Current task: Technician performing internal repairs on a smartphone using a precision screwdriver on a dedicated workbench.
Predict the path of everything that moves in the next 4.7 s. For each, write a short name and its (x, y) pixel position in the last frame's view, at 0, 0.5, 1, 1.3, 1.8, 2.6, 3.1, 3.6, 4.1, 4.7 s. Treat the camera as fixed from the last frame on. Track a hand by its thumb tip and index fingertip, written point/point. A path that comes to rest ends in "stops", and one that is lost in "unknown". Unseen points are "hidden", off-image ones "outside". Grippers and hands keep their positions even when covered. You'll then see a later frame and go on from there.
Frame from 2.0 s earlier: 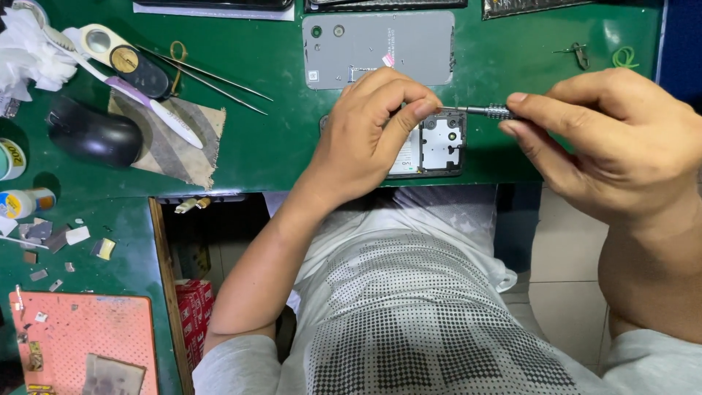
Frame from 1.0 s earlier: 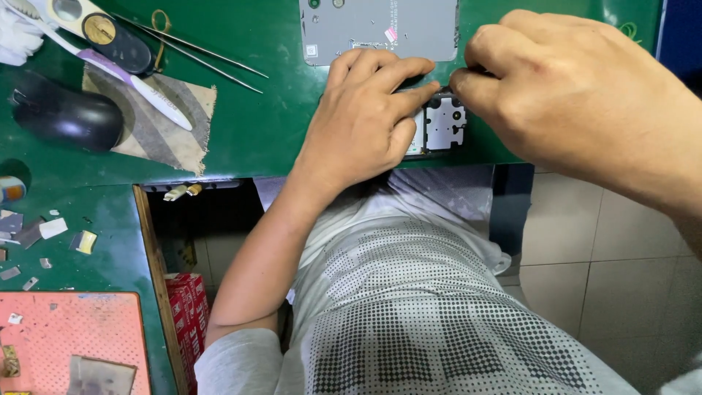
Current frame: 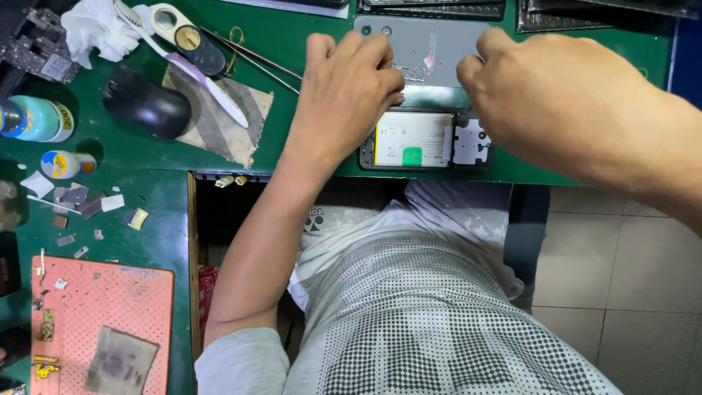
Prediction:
precision screwdriver: hidden hidden (587, 89) (583, 112) (582, 113) (579, 111) (589, 99) (535, 108) hidden hidden
left hand: (402, 92)/(390, 93) (407, 77)/(396, 86) (484, 88)/(483, 92) (503, 81)/(512, 83) (508, 84)/(513, 84) (510, 83)/(516, 90) (529, 88)/(531, 94) (482, 118)/(518, 110) (482, 120)/(499, 117) (370, 76)/(373, 67)
right hand: (510, 92)/(498, 84) (504, 91)/(496, 94) (598, 93)/(613, 84) (589, 118)/(610, 107) (591, 117)/(607, 112) (592, 114)/(597, 113) (605, 101)/(603, 90) (575, 95)/(584, 123) (551, 108)/(562, 130) (558, 90)/(554, 85)

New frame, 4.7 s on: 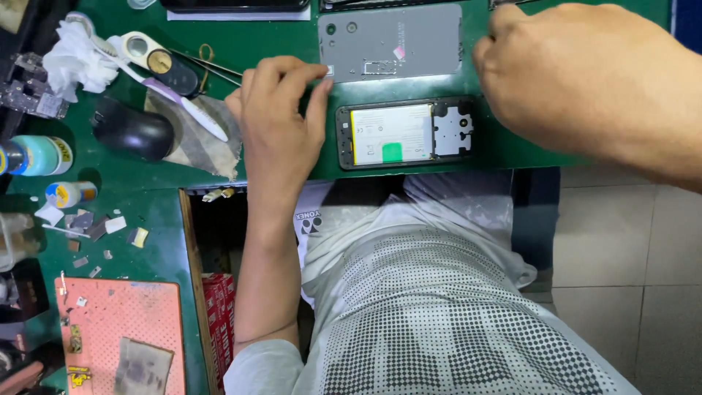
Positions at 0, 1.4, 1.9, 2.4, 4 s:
precision screwdriver: hidden (518, 129) (515, 131) (474, 121) hidden
left hand: (327, 83)/(328, 74) (434, 115)/(446, 116) (448, 116)/(449, 125) (425, 144)/(461, 124) (365, 54)/(368, 62)
right hand: (526, 74)/(523, 69) (531, 139)/(540, 125) (531, 136)/(531, 130) (525, 118)/(524, 126) (526, 91)/(532, 128)

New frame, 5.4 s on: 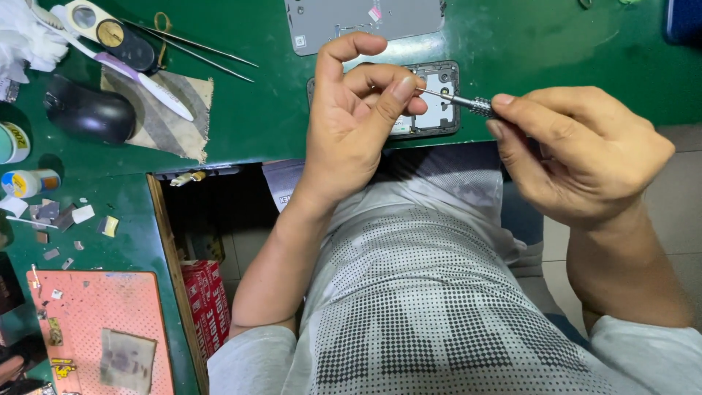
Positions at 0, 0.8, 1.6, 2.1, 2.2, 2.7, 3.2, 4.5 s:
precision screwdriver: (480, 106) (462, 101) (451, 96) (485, 83) (538, 68) (528, 118) (511, 118) (494, 122)
left hand: (409, 85)/(380, 49) (408, 118)/(458, 58) unknown
right hand: (493, 115)/(502, 104) (505, 82)/(482, 92) (468, 97)/(498, 75) (521, 88)/(531, 88) (539, 79)/(555, 59) (540, 123)/(559, 112) (522, 125)/(541, 119) (519, 107)/(509, 115)

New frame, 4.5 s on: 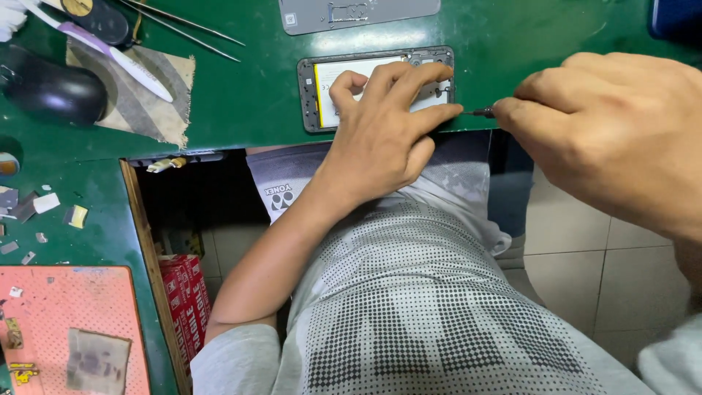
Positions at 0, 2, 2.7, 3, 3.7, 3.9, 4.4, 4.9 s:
precision screwdriver: (487, 112) (558, 91) (493, 133) (486, 128) (427, 120) (400, 111) (354, 102) (389, 82)
right hand: (512, 97)/(502, 106) (566, 110)/(570, 76) (509, 141)/(518, 131) (504, 138)/(508, 128) (456, 126)/(450, 124) (424, 119)/(416, 105) (380, 99)/(372, 102) (416, 87)/(405, 71)

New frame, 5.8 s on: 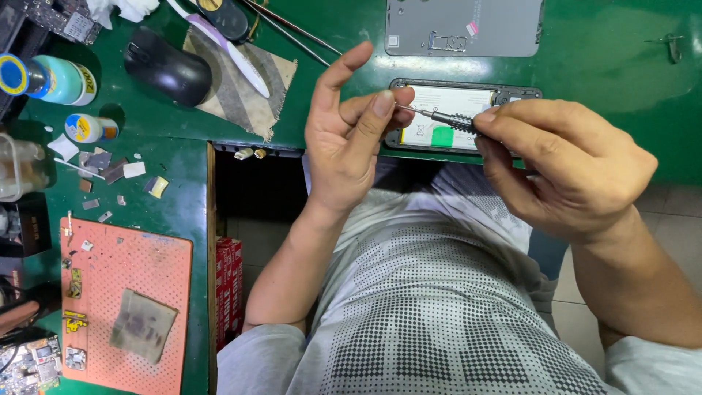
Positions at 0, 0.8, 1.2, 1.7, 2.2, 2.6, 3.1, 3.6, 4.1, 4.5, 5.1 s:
precision screwdriver: (465, 123) (466, 120) (478, 119) (491, 118) (502, 118) (507, 130) (489, 133) (463, 136) (459, 125) (460, 124) (450, 118)
left hand: (384, 100)/(365, 52) (406, 120)/(389, 71) (383, 148)/(388, 89) (385, 155)/(381, 84) (390, 127)/(386, 120) (394, 117)/(385, 119) (383, 115)/(358, 85) (381, 117)/(360, 73) (393, 116)/(360, 82) (374, 115)/(356, 68) (401, 121)/(373, 71)
right hand: (484, 132)/(485, 125) (488, 127)/(479, 116) (455, 121)/(463, 134) (454, 117)/(457, 135) (533, 125)/(520, 104) (527, 133)/(526, 122) (511, 136)/(511, 130) (484, 142)/(482, 134) (482, 130)/(480, 116) (487, 124)/(480, 117) (482, 118)/(460, 123)

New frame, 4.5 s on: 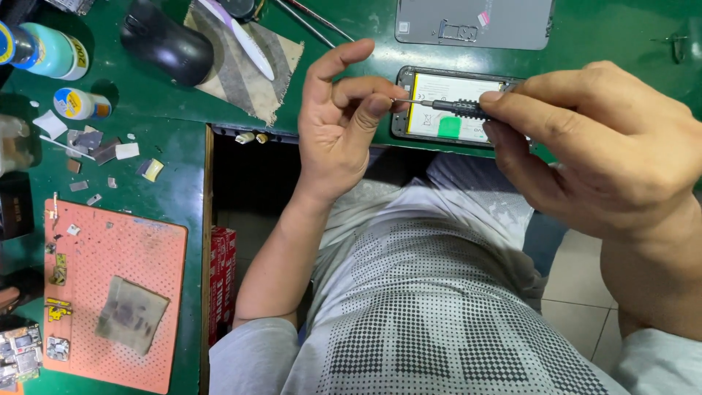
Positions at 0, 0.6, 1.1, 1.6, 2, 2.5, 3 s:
precision screwdriver: (469, 109) (459, 103) (479, 109) (477, 116) (475, 96) (428, 94) hidden
left hand: (381, 98)/(364, 50) (407, 106)/(383, 52) (397, 108)/(344, 29) (397, 108)/(356, 39) (414, 97)/(379, 38) (389, 120)/(392, 46) (382, 126)/(387, 46)
right hand: (496, 110)/(490, 102) (491, 103)/(469, 108) (505, 119)/(501, 104) (505, 121)/(502, 113) (493, 100)/(487, 89) (462, 82)/(489, 96) (482, 77)/(483, 95)

